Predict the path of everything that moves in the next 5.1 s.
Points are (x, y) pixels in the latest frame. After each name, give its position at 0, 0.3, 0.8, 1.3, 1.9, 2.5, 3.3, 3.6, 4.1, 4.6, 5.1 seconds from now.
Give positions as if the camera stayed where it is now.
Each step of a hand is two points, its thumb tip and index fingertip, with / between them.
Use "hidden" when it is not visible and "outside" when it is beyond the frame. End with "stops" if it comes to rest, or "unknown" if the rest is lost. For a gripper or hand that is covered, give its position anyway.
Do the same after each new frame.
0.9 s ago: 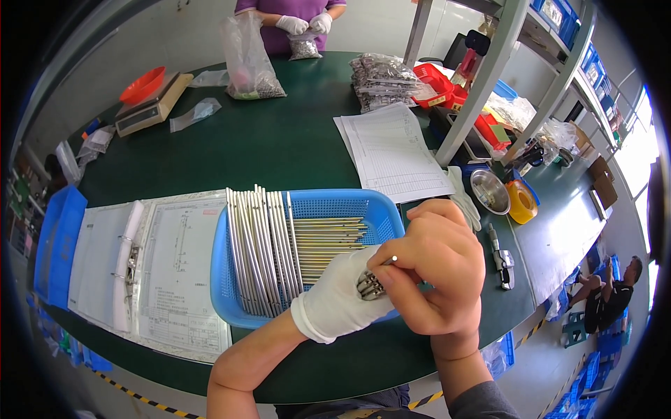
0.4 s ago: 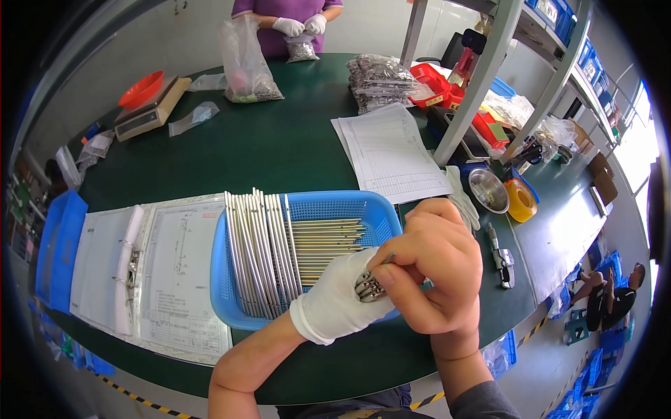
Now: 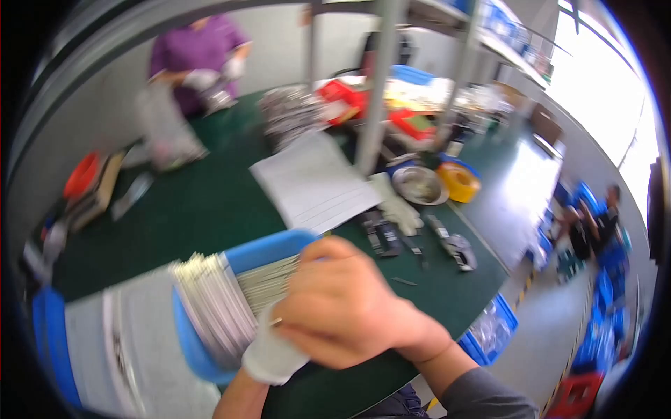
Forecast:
left hand: (360, 322)/(358, 304) (398, 315)/(406, 295) (252, 299)/(256, 273) (123, 265)/(126, 246) (163, 234)/(168, 246) (218, 225)/(219, 231) (260, 222)/(261, 221) (284, 218)/(285, 214) (298, 285)/(291, 291) (237, 313)/(208, 282) (201, 296)/(175, 276)
right hand: (285, 336)/(286, 327) (254, 338)/(264, 327) (233, 308)/(239, 305) (262, 315)/(245, 277) (236, 403)/(235, 387) (181, 354)/(209, 345) (198, 296)/(209, 290) (223, 352)/(210, 317) (317, 255)/(303, 239) (246, 295)/(245, 283) (244, 287)/(250, 283)

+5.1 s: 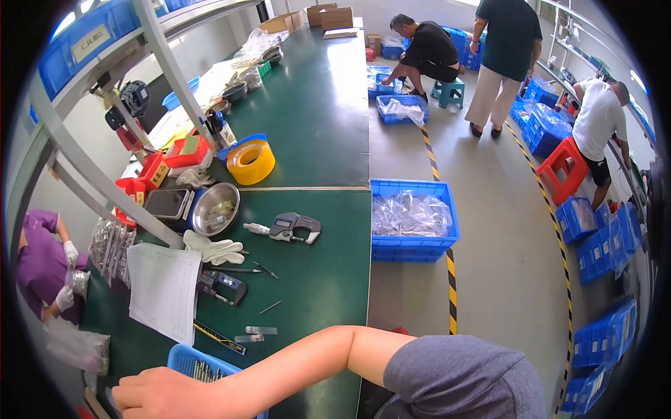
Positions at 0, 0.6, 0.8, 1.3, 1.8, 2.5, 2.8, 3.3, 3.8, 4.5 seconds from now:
bundle of metal tubes: hidden hidden hidden hidden hidden outside outside (216, 417) (221, 412) (221, 413)
left hand: outside outside outside outside outside outside (205, 408)/(203, 414) (218, 397)/(209, 400) (227, 395)/(211, 396) (221, 393)/(214, 397)
right hand: outside outside outside outside (155, 418)/(170, 418) outside/(154, 414) outside (179, 415)/(176, 412) outside/(186, 416) (181, 409)/(176, 410)

